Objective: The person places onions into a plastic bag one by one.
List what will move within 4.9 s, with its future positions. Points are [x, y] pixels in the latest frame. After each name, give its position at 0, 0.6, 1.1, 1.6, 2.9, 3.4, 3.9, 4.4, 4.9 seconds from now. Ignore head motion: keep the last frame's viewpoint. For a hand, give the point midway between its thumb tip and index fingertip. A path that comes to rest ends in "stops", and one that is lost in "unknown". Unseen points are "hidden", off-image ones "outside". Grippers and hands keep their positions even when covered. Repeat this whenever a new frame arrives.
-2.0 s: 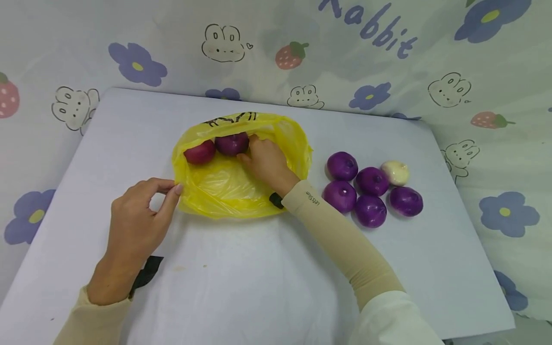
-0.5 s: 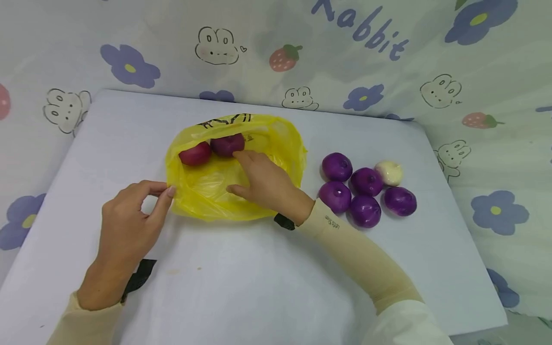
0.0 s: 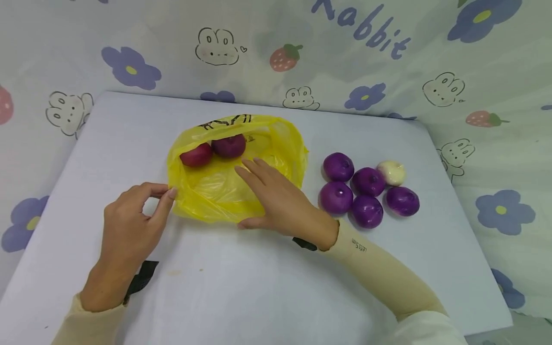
right hand: [227, 198] [261, 214] [292, 220] [336, 211] [361, 213] stops

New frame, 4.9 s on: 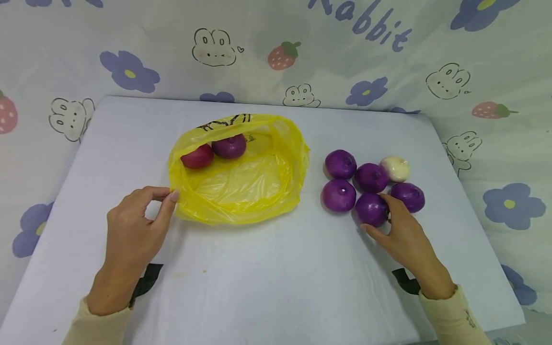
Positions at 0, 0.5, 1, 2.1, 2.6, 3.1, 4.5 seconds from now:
purple onion: [372, 209] [372, 210] [369, 208] [338, 200] [307, 191] [274, 184] [250, 152]
right hand: [366, 213] [365, 212] [361, 212] [332, 205] [301, 196] [271, 189] [245, 153]

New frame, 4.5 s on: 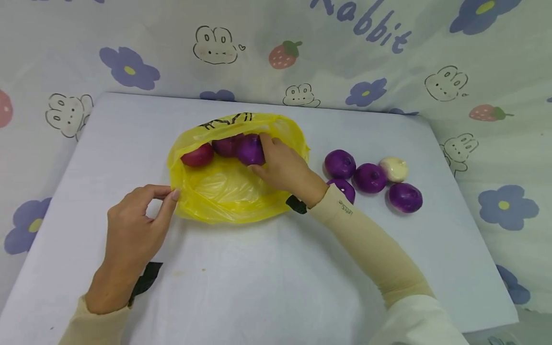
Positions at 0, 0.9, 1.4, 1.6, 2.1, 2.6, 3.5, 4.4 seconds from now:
purple onion: [251, 150] [254, 140] [255, 136] stops
right hand: [245, 152] [249, 141] [250, 138] [249, 138] [255, 139] [259, 144] [251, 154] [232, 174]

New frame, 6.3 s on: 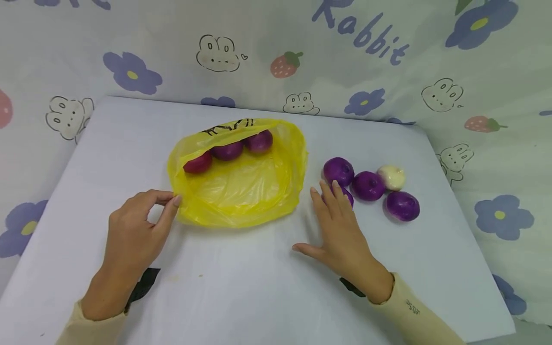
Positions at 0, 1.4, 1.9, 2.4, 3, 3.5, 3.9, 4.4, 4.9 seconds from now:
purple onion with pale tip: [344, 198] [344, 198] [338, 203] [336, 205] [335, 205] [332, 208] [326, 208] [317, 208] [295, 201]
right hand: [295, 220] [329, 204] [331, 204] [330, 205] [328, 206] [323, 210] [319, 211] [309, 212] [286, 205]

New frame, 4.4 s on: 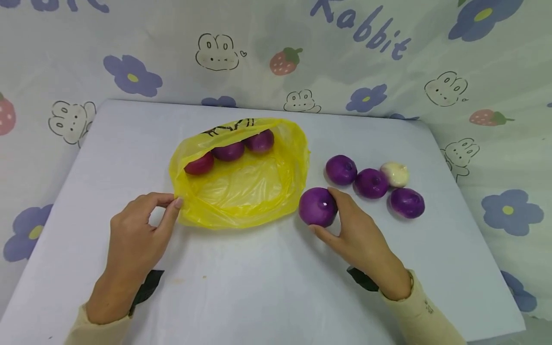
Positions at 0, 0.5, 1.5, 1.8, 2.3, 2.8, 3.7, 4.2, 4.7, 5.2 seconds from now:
purple onion with pale tip: [317, 207] [294, 200] [233, 187] [222, 187] [208, 186] stops
right hand: [311, 211] [287, 204] [225, 192] [215, 187] [202, 187] [198, 189] [200, 191] [200, 192] [204, 193] [209, 191]

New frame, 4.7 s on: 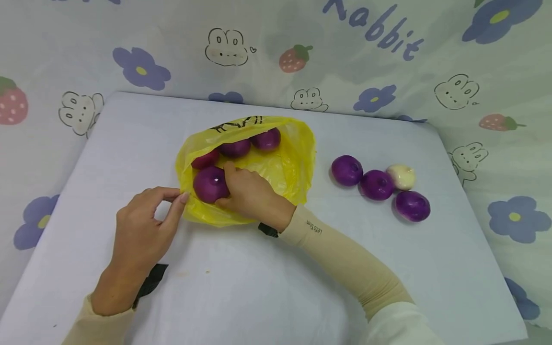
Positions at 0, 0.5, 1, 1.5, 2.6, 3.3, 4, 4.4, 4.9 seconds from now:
right hand: [210, 189] [215, 187] [219, 189] [219, 190] [242, 197] [287, 205] [319, 191] [332, 177] [339, 169]

